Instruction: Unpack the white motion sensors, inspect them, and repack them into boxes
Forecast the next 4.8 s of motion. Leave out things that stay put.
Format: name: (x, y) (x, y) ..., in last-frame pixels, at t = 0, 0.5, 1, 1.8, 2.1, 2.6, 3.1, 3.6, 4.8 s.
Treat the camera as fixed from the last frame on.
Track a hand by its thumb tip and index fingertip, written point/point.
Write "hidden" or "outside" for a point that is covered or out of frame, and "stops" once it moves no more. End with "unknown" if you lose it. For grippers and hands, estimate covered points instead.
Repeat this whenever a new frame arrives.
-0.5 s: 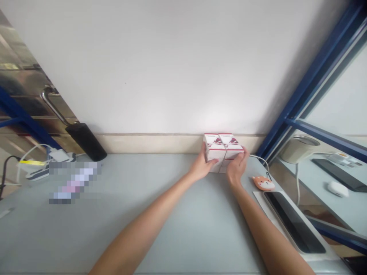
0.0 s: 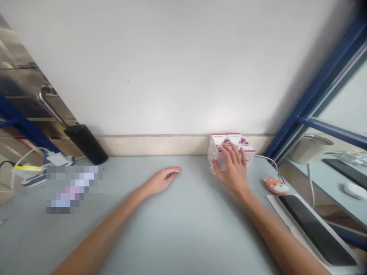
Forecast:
white and red cardboard box: (220, 147) (189, 172) (186, 178) (184, 181) (182, 178) (182, 174) (179, 173) (177, 167) (178, 172)
left hand: (176, 175)/(182, 174) (181, 181)/(185, 170) (183, 185)/(181, 168) (181, 190)/(194, 189) (175, 186)/(190, 187) (179, 184)/(187, 174) (180, 185)/(191, 177) (176, 178)/(175, 162) (177, 182)/(188, 172)
right hand: (216, 161)/(218, 148) (195, 189)/(199, 175) (190, 191)/(192, 170) (212, 183)/(206, 176) (210, 174)/(203, 167) (206, 180)/(197, 179) (193, 182)/(191, 178) (202, 174)/(202, 169) (193, 186)/(192, 185)

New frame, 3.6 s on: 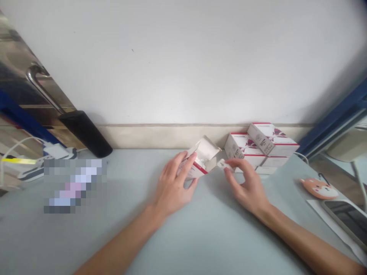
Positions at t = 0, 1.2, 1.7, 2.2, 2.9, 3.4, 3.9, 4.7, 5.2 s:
white and red cardboard box: (196, 163) (198, 168) (195, 159) (199, 169) (205, 173) (201, 168) (192, 169) (173, 162) (173, 162)
white motion sensor: hidden hidden hidden hidden hidden (217, 163) (215, 169) (212, 173) (215, 184)
clear plastic bag: hidden hidden hidden hidden hidden (223, 163) (221, 168) (219, 171) (228, 175)
small white mounting plate: (224, 164) hidden (217, 177) stops
left hand: (194, 175)/(196, 155) (195, 181)/(210, 169) (190, 173)/(194, 155) (194, 181)/(211, 172) (195, 183)/(209, 169) (193, 180)/(206, 162) (186, 179)/(202, 164) (196, 169)/(208, 171) (205, 185)/(212, 186)
right hand: (226, 171)/(226, 165) (216, 186)/(215, 185) (220, 179)/(222, 183) (223, 179)/(217, 177) (221, 174)/(218, 175) (234, 163)/(232, 167) (222, 165)/(221, 163) (231, 165)/(225, 165) (244, 169)/(239, 166)

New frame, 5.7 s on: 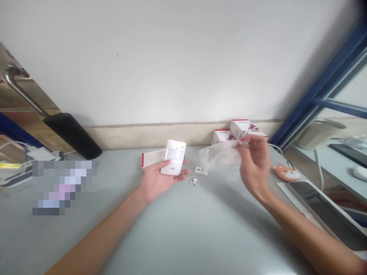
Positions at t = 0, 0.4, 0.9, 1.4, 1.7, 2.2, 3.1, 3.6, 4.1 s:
white motion sensor: (174, 157) (176, 164) (185, 181) (188, 185) (186, 187) (173, 183) (179, 185) (176, 184) (179, 186)
clear plastic bag: (218, 156) (196, 204) stops
left hand: (171, 159)/(180, 155) (169, 159)/(181, 158) (181, 178)/(195, 184) (180, 177)/(197, 190) (179, 177)/(194, 196) (168, 174)/(184, 183) (174, 178)/(188, 189) (171, 174)/(187, 178) (171, 181)/(189, 180)
right hand: (239, 145)/(241, 143) (205, 176)/(200, 164) (201, 170)/(197, 170) (223, 148)/(223, 161) (247, 131)/(245, 145) (261, 140)/(258, 149) (260, 137)/(268, 148) (259, 137)/(267, 147) (267, 135)/(258, 148)

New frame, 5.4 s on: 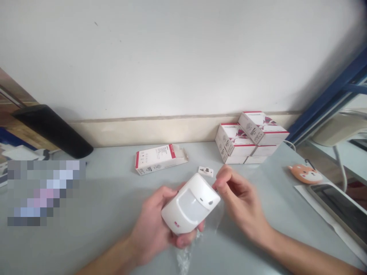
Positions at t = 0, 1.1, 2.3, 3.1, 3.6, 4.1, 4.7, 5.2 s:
white motion sensor: (190, 205) (158, 165) (171, 177) (175, 190) (173, 182) (176, 185) (188, 196) (189, 189)
clear plastic bag: (192, 244) (192, 244) (220, 156) (217, 171) (221, 173) (213, 178) (213, 174) (201, 171)
left hand: (180, 190)/(202, 209) (149, 163)/(164, 160) (161, 170)/(179, 175) (165, 177)/(183, 201) (164, 174)/(184, 185) (166, 175)/(186, 188) (176, 178)/(193, 167) (179, 180)/(196, 183)
right hand: (216, 180)/(220, 196) (205, 193)/(202, 177) (243, 137)/(237, 144) (234, 145)/(227, 155) (239, 142)/(232, 150) (231, 149)/(227, 160) (234, 144)/(223, 142) (204, 190)/(194, 190)

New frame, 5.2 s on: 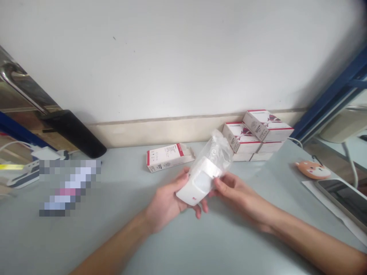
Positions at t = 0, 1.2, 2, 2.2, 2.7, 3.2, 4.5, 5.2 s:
white motion sensor: (199, 182) (205, 185) (198, 180) (195, 174) (187, 169) (198, 169) (197, 169) (196, 209)
clear plastic bag: (213, 159) (206, 182) (198, 177) (195, 174) (193, 170) (200, 168) (198, 169) (196, 207)
left hand: (190, 173)/(205, 177) (207, 204)/(206, 179) (200, 186)/(199, 175) (191, 174)/(197, 164) (185, 169)/(188, 153) (198, 184)/(177, 146) (189, 166)/(185, 185) (190, 170)/(195, 193)
right hand: (213, 181)/(203, 183) (209, 202)/(208, 192) (205, 202)/(214, 198) (209, 191)/(225, 193) (214, 182)/(210, 168) (225, 165)/(228, 174) (221, 164)/(225, 178) (207, 265)/(196, 181)

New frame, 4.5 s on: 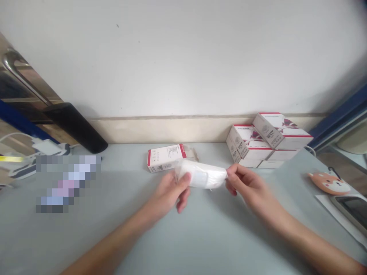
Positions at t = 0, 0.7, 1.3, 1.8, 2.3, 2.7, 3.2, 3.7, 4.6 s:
white and red cardboard box: (166, 157) (166, 157) (168, 162) (189, 188) (211, 214) (206, 209) (197, 205) (210, 228) (195, 180)
white motion sensor: (201, 176) (198, 223) (225, 168) (233, 171) (251, 191) (220, 171) (213, 178) (217, 202) (197, 179)
clear plastic bag: (202, 176) (198, 220) (227, 165) (235, 167) (258, 185) (222, 165) (215, 173) (217, 198) (198, 178)
left hand: (193, 173)/(187, 192) (193, 177)/(198, 201) (171, 171)/(169, 161) (188, 198)/(201, 176) (214, 223)/(210, 184) (211, 212)/(189, 170) (212, 210)/(180, 164) (221, 232)/(208, 203) (199, 196)/(188, 186)
right hand: (228, 172)/(231, 188) outside/(200, 192) (218, 197)/(218, 165) (221, 204)/(231, 172) (224, 223)/(222, 201) (227, 216)/(207, 190) (219, 211)/(246, 166) (229, 227)/(224, 228) (233, 202)/(230, 196)

